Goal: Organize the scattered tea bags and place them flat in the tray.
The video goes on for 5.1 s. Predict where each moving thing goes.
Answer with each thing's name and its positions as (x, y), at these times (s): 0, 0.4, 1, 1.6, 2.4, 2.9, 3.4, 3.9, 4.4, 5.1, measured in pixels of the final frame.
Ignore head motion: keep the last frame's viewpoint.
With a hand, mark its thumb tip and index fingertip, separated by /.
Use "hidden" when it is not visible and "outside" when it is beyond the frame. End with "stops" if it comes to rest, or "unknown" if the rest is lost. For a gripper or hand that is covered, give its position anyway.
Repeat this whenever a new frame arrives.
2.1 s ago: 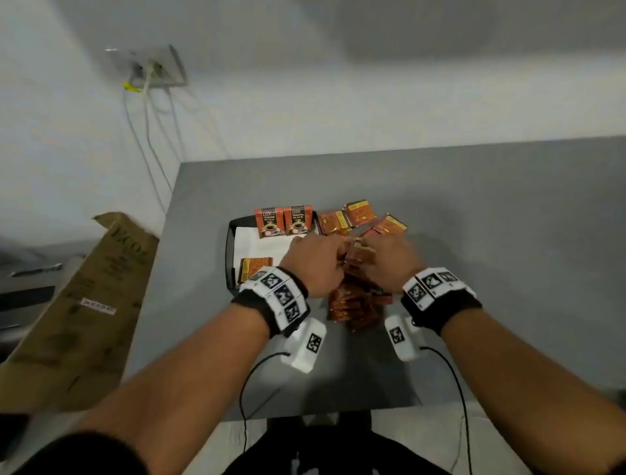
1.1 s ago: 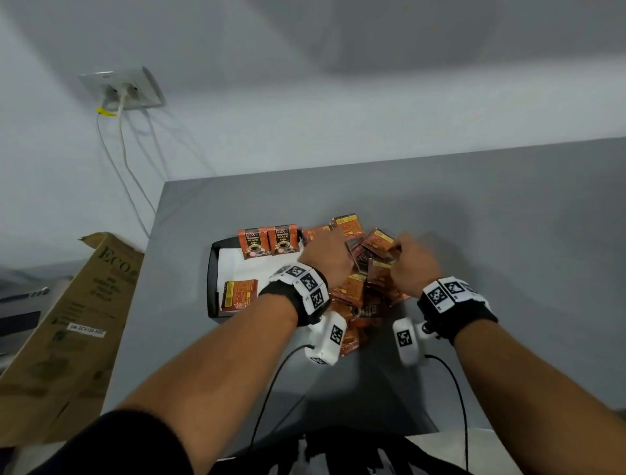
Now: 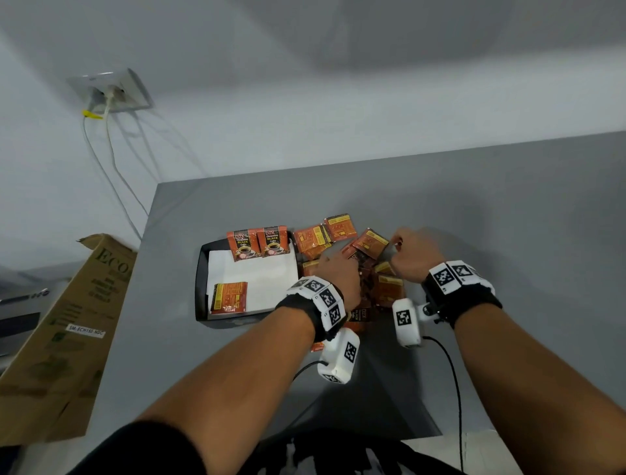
bunch of orange tea bags: hidden hidden hidden hidden hidden hidden hidden hidden (334, 263) (236, 278)
bunch of orange and red tea bags: hidden hidden hidden hidden hidden hidden (366, 304) (366, 303) (365, 309) (276, 258)
left hand: (353, 289)/(351, 275) (354, 295)/(352, 277) (350, 269)/(345, 252) (337, 302)/(354, 286) (335, 286)/(332, 273) (336, 272)/(339, 251) (350, 311)/(350, 293) (355, 302)/(354, 304) (335, 269)/(339, 253) (245, 286)/(235, 273)
right hand: (395, 256)/(393, 248) (377, 296)/(393, 270) (385, 284)/(398, 259) (370, 248)/(351, 235) (363, 303)/(362, 276) (356, 319)/(355, 283) (367, 321)/(364, 284) (366, 320)/(367, 286) (368, 327)/(367, 291) (274, 281)/(271, 249)

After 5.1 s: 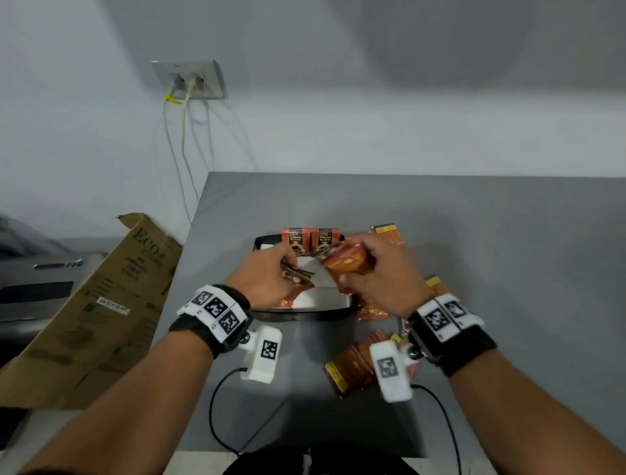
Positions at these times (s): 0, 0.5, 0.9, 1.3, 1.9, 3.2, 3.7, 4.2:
bunch of orange tea bags: (297, 273) (286, 292) (285, 293) (288, 302) (290, 303) (271, 304) stops
bunch of orange and red tea bags: (346, 260) (311, 288) (306, 294) (311, 301) stops
handful of orange tea bags: (352, 367) (352, 367) (352, 367) (352, 367) (352, 367) (332, 349) (363, 335) (353, 334)
handful of red and orange tea bags: hidden hidden hidden hidden hidden hidden (430, 343) (403, 354)
left hand: (307, 283)/(298, 269) (277, 301)/(281, 295) (275, 302)/(279, 291) (289, 322)/(291, 288) (280, 312)/(286, 299) (343, 355)/(348, 339) (380, 365)/(385, 330) (371, 366)/(378, 324)
right hand: (340, 281)/(341, 250) (320, 297)/(308, 277) (308, 305)/(309, 292) (311, 309)/(304, 278) (311, 307)/(306, 293) (370, 369)/(361, 335) (435, 363)/(421, 329) (396, 369)/(401, 336)

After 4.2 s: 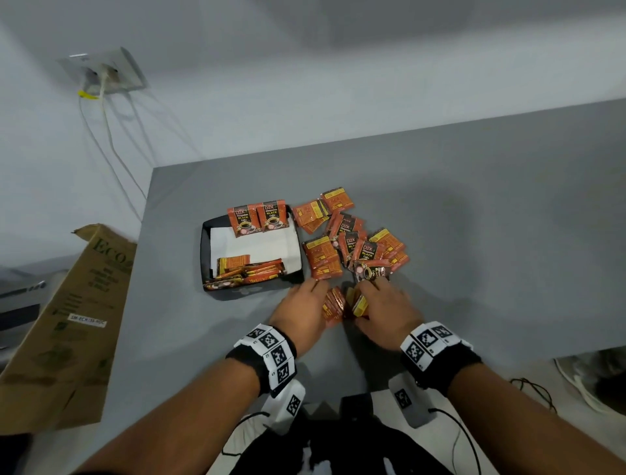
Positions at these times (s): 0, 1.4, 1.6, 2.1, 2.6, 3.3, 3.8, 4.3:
handful of orange tea bags: (334, 305) (333, 314) (346, 274) hidden hidden (340, 251) (353, 250) (335, 249)
handful of red and orange tea bags: (359, 304) (365, 271) (366, 269) (373, 254) (364, 252) (382, 240) (376, 248) (389, 227)
left hand: (330, 320)/(331, 281) (329, 322)/(335, 294) (346, 273)/(339, 260) (343, 260)/(333, 239) (343, 263)/(340, 250) (356, 272)/(326, 248) (356, 275)/(342, 245) (332, 257)/(326, 235)
right hand: (354, 318)/(356, 288) (362, 281)/(368, 255) (370, 283)/(368, 255) (362, 275)/(374, 241) (370, 268)/(370, 239) (373, 260)/(386, 243) (371, 270)/(381, 240) (371, 240)/(372, 233)

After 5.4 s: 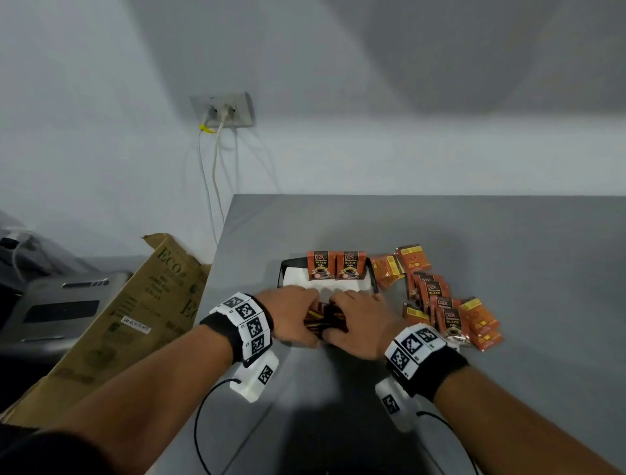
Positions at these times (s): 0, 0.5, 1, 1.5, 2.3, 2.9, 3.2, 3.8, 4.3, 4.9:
handful of orange tea bags: (315, 318) (317, 317) (318, 323) (314, 318) (312, 322) (305, 321) stops
bunch of dark red tea bags: (468, 321) (468, 321) (468, 321) (468, 321) (468, 321) (468, 321) (462, 320) (452, 317) (490, 312) (471, 307)
left hand: (323, 347)/(313, 319) (324, 340)/(315, 314) (327, 346)/(323, 299) (316, 321)/(316, 304) (324, 341)/(316, 295) (344, 323)/(341, 282) (425, 297)/(426, 290) (420, 333)/(404, 301) (448, 315)/(438, 293) (442, 326)/(429, 291)
right hand: (323, 329)/(329, 307) (325, 332)/(330, 303) (323, 339)/(331, 306) (325, 328)/(333, 313) (324, 337)/(331, 301) (346, 315)/(350, 281) (438, 290)/(442, 287) (446, 336)/(456, 309) (488, 309)/(492, 276) (470, 306)/(477, 305)

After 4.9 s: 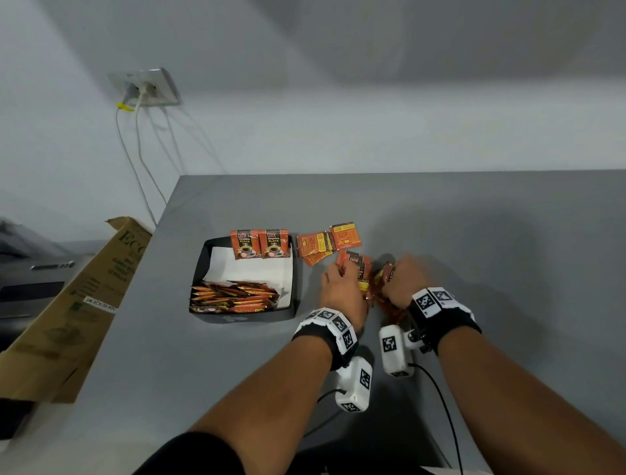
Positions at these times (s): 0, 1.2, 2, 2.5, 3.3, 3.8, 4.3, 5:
red and black tea bag: hidden hidden hidden (343, 266) (330, 264) (330, 264) (335, 261) (381, 258)
stack of red tea bags: (356, 267) (366, 268) (328, 252) (262, 225) (214, 281) (206, 283) (228, 273) (228, 273)
bunch of dark red tea bags: (384, 282) (406, 285) (368, 262) (364, 246) (256, 284) (254, 286) (256, 283) (258, 279)
left hand: (360, 301)/(351, 267) (362, 285)/(359, 261) (334, 259)/(336, 249) (271, 229)/(268, 219) (229, 304)/(237, 274) (231, 318)/(244, 267) (266, 252)/(272, 248) (326, 256)/(321, 238)
right hand: (388, 282)/(393, 281) (398, 303)/(400, 295) (364, 273)/(365, 268) (364, 253)/(360, 252) (232, 291)/(253, 278) (227, 298)/(245, 256) (337, 265)/(344, 257) (371, 258)/(384, 259)

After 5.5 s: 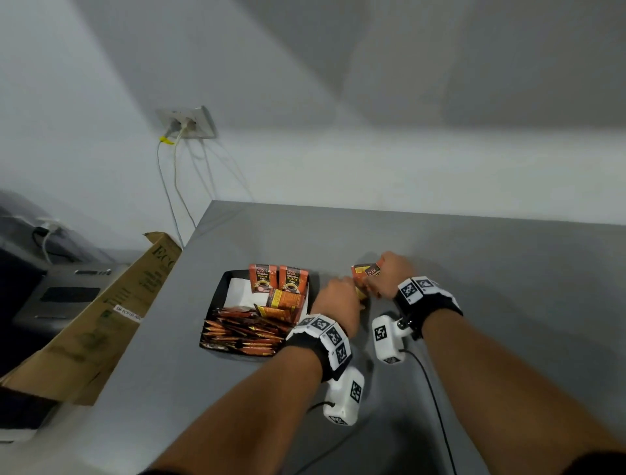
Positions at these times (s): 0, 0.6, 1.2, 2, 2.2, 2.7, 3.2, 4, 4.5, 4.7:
red and black tea bag: (292, 280) (292, 280) (292, 280) (292, 280) (292, 280) (292, 280) (292, 280) (289, 272) (281, 275) hidden
orange tea bag with yellow stripe: (362, 273) (398, 282) (422, 285) (363, 309) (367, 288) (283, 289) hidden hidden hidden hidden
small stack of orange tea bags: hidden (382, 308) (324, 297) (237, 281) (248, 289) (245, 276) hidden hidden hidden hidden
red and black tea bag: (373, 270) (401, 286) (417, 291) (353, 315) (350, 291) (249, 288) hidden hidden hidden hidden
left hand: (346, 303)/(345, 287) (374, 314)/(363, 300) (388, 319)/(391, 307) (236, 281)/(239, 278) (244, 288)/(251, 283) (234, 282)/(242, 284) (248, 275)/(256, 263) (239, 293)/(238, 291) (242, 298)/(246, 295) (238, 299)/(250, 296)
right hand: (372, 269)/(383, 274) (387, 282)/(397, 285) (411, 292)/(417, 289) (344, 322)/(362, 311) (347, 288)/(356, 295) (264, 296)/(261, 290) (266, 305)/(271, 287) (263, 302)/(265, 280) (251, 301)/(271, 284) (246, 312)/(264, 293)

